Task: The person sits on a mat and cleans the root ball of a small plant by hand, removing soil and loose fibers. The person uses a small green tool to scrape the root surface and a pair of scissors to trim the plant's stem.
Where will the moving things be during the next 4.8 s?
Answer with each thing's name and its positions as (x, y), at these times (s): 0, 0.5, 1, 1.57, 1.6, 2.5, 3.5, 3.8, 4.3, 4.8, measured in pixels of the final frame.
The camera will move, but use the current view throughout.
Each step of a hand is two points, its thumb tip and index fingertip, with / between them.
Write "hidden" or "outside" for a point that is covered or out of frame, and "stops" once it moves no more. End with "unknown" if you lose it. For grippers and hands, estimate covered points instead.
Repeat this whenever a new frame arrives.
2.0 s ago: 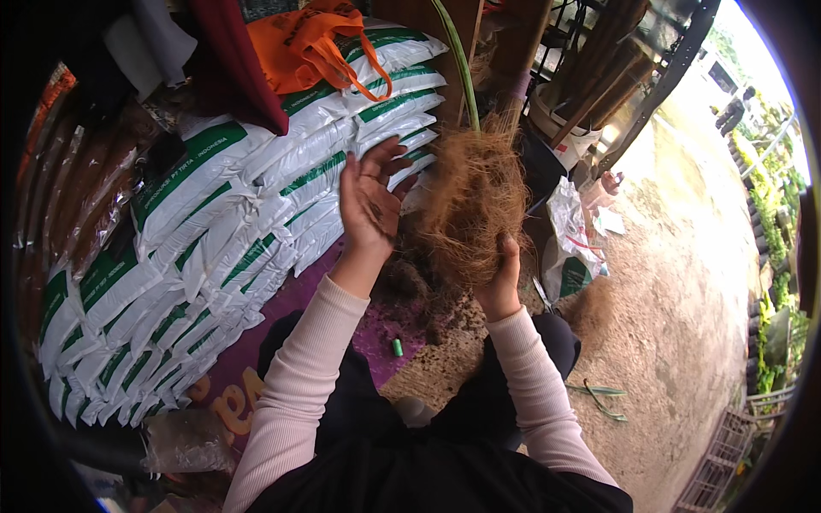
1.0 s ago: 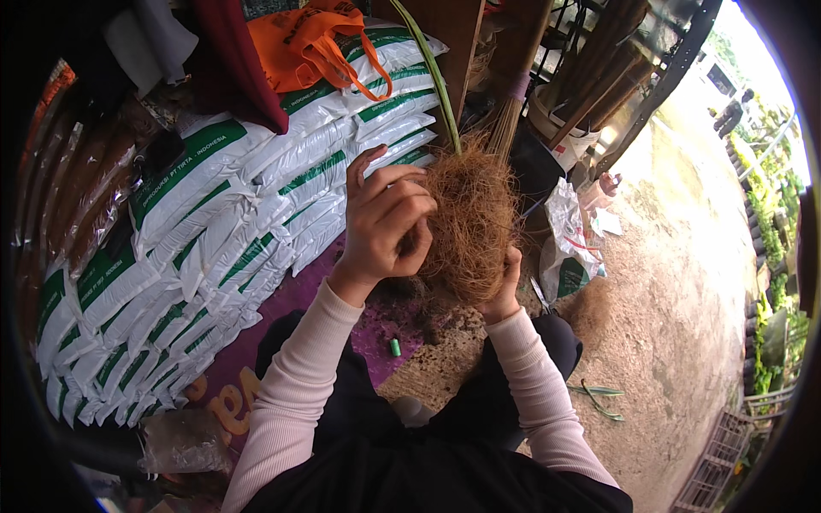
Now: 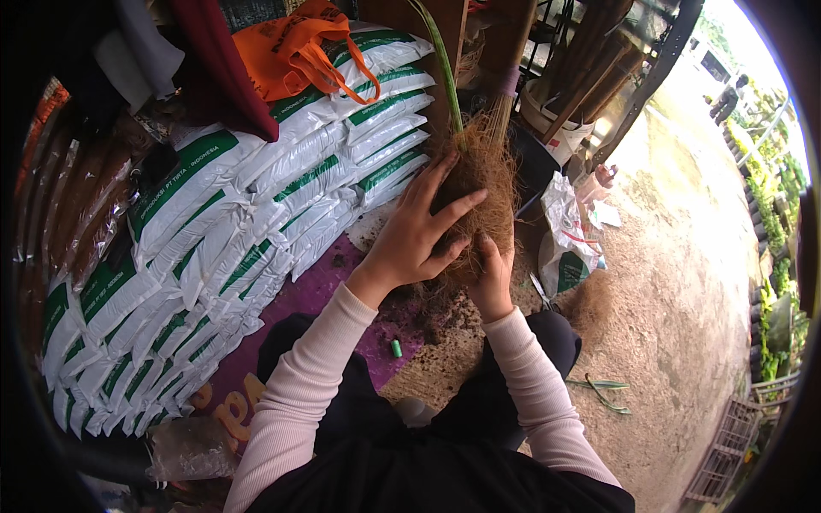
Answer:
plant with brown fiber-wrapped root ball: (477, 205) (458, 199) (437, 200) (444, 206) (443, 205) (453, 214) (461, 218) (468, 212) (488, 207) (484, 209)
left hand: (469, 239)/(479, 184) (438, 195)/(397, 153) (425, 207)/(405, 136) (430, 206)/(439, 176) (423, 198)/(424, 163) (457, 232)/(464, 199) (470, 222)/(432, 158) (448, 186)/(440, 159) (410, 183)/(405, 154) (480, 223)/(455, 160)
right hand: (481, 235)/(493, 198) (458, 232)/(490, 195) (437, 245)/(476, 194) (438, 243)/(482, 196) (442, 242)/(486, 195) (438, 248)/(492, 196) (483, 244)/(482, 207) (500, 230)/(468, 213) (527, 221)/(481, 189) (513, 231)/(477, 209)

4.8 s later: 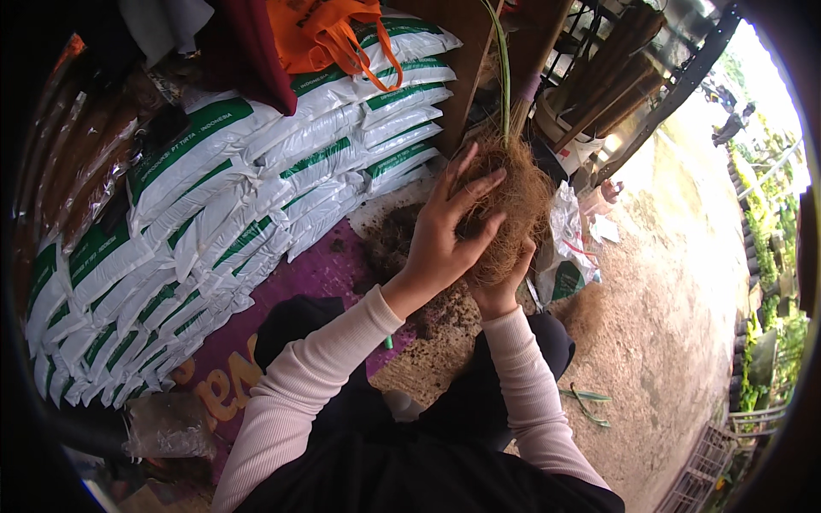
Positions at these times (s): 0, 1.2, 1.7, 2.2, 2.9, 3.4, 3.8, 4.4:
plant with brown fiber-wrapped root ball: (503, 209) (477, 210) (465, 218) (472, 213) (448, 217) (462, 237) (472, 228) (460, 224)
left hand: (502, 223)/(485, 157) (495, 222)/(457, 159) (471, 226)/(469, 192) (453, 210)/(449, 129) (428, 197)/(392, 133) (463, 229)/(449, 152) (478, 252)/(465, 163) (438, 194)/(456, 180)
right hand: (525, 235)/(491, 208) (500, 239)/(476, 214) (471, 251)/(489, 208) (452, 253)/(495, 207) (434, 266)/(473, 214) (480, 266)/(475, 220) (503, 245)/(458, 230) (536, 232)/(492, 207)

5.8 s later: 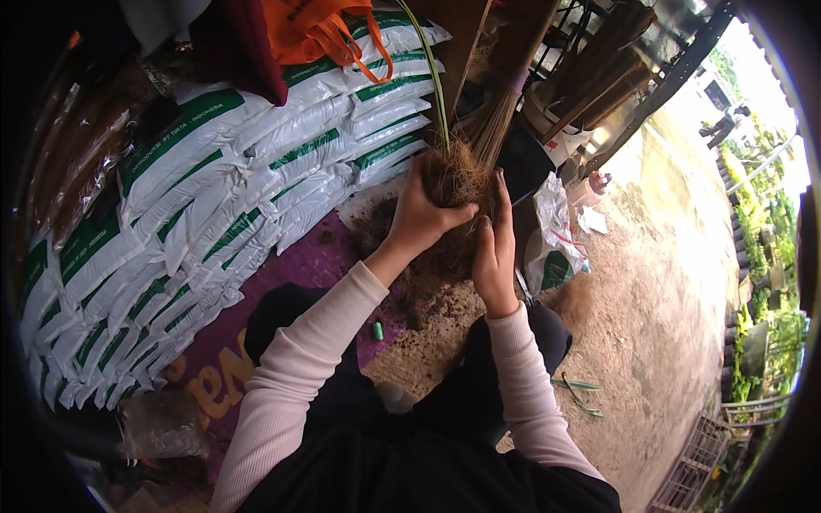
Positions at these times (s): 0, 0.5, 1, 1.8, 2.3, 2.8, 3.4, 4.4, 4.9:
plant with brown fiber-wrapped root ball: (455, 203) (452, 211) (451, 197) (480, 217) (470, 212) (466, 218) (463, 211) (491, 221) (490, 226)
left hand: (474, 207)/(445, 155) (466, 194)/(438, 147) (459, 181)/(421, 143) (478, 207)/(443, 157) (434, 191)/(445, 174) (444, 197)/(457, 183) (462, 211)/(449, 179) (459, 221)/(469, 189) (466, 241)/(462, 196)
right hand: (481, 219)/(501, 178) (525, 220)/(548, 188) (495, 227)/(505, 204) (511, 229)/(481, 205) (507, 230)/(475, 199) (505, 220)/(476, 196) (478, 218)/(482, 194) (529, 228)/(492, 201) (530, 230)/(493, 202)

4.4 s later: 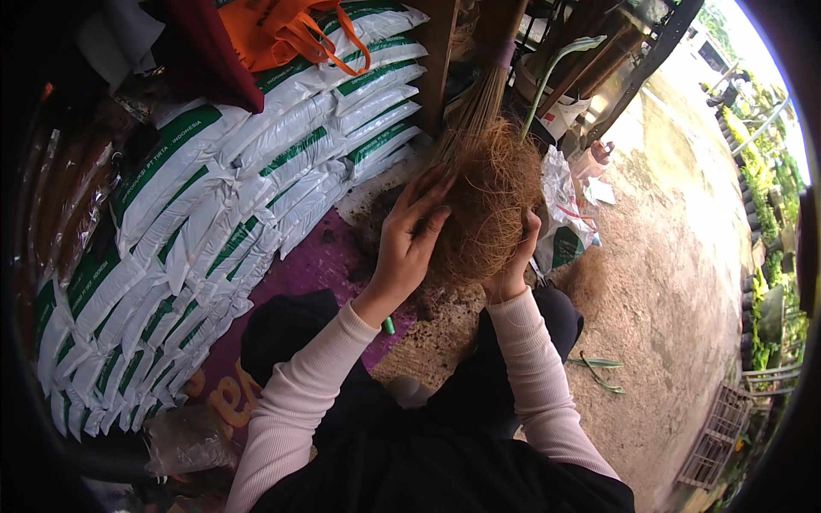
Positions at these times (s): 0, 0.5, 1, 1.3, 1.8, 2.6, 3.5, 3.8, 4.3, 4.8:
plant with brown fiber-wrapped root ball: (484, 205) (483, 210) (474, 206) (479, 206) (450, 207) (434, 231) (428, 247) (416, 267) (429, 276) (433, 307)
left hand: (446, 210)/(454, 174) (456, 230)/(445, 183) (431, 209)/(434, 191) (448, 230)/(444, 197) (427, 224)/(425, 207) (439, 207)/(423, 171) (421, 243)/(417, 211) (400, 273)/(410, 246) (396, 304)/(414, 266) (424, 325)/(430, 259)
right hand: (527, 208)/(485, 183) (529, 210)/(486, 184) (522, 208)/(475, 183) (522, 208)/(480, 185) (461, 223)/(462, 196) (426, 270)/(471, 183) (433, 251)/(443, 207) (412, 288)/(431, 232) (411, 355)/(403, 323) (421, 314)/(460, 232)

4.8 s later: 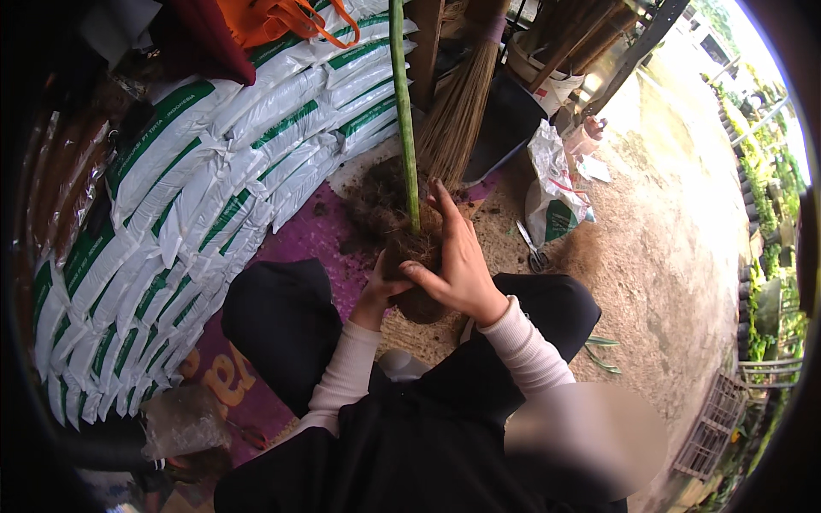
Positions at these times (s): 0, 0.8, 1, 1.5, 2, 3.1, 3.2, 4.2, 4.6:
plant with brown fiber-wrapped root ball: (417, 263) (407, 263) (412, 266) (412, 263) (413, 279) (415, 264) (415, 265) (397, 272) (403, 274)
left hand: (408, 282)/(416, 219) (361, 265)/(390, 224) (385, 270)/(405, 233) (389, 263)/(413, 239) (379, 265)/(413, 238) (359, 264)/(406, 252) (359, 266)/(407, 253) (354, 261)/(405, 227) (355, 260)/(417, 236)
right hand: (404, 267)/(442, 184) (465, 243)/(458, 226) (440, 270)/(441, 235) (414, 289)/(417, 237) (479, 210)/(447, 192) (407, 303)/(385, 278) (408, 306)/(385, 282) (457, 304)/(463, 248) (431, 337)/(437, 284)

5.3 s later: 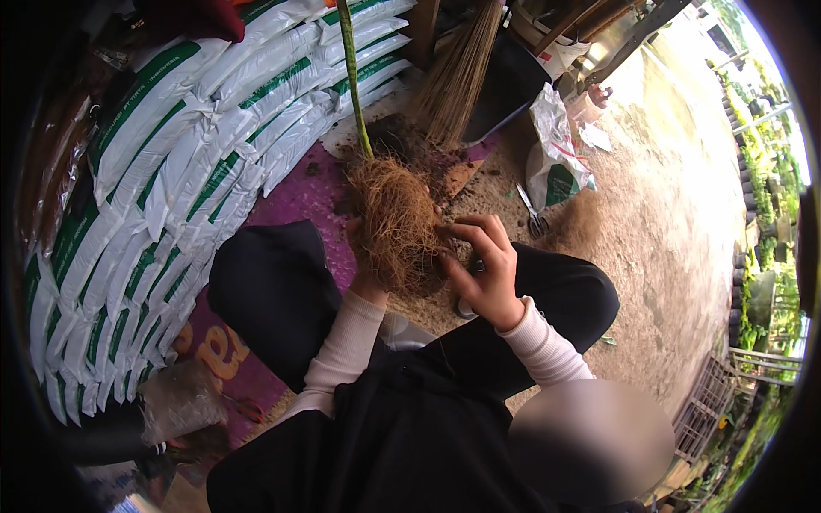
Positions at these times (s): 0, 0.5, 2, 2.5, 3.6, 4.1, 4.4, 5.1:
plant with brown fiber-wrapped root ball: (399, 224) (400, 228) (399, 219) (406, 222) (446, 202) (465, 210) (443, 217) (433, 221)
left hand: (351, 212)/(404, 181) (352, 212)/(403, 182) (381, 210)/(410, 198) (384, 211)/(405, 210) (382, 198)/(425, 176) (433, 199)/(446, 180) (411, 210)/(439, 195) (403, 219)/(438, 202)
right hand: (449, 251)/(451, 230) (426, 288)/(420, 278) (406, 254)/(400, 214) (400, 280)/(392, 249) (431, 247)/(478, 189) (463, 254)/(497, 194) (443, 261)/(478, 191) (420, 284)/(418, 238)

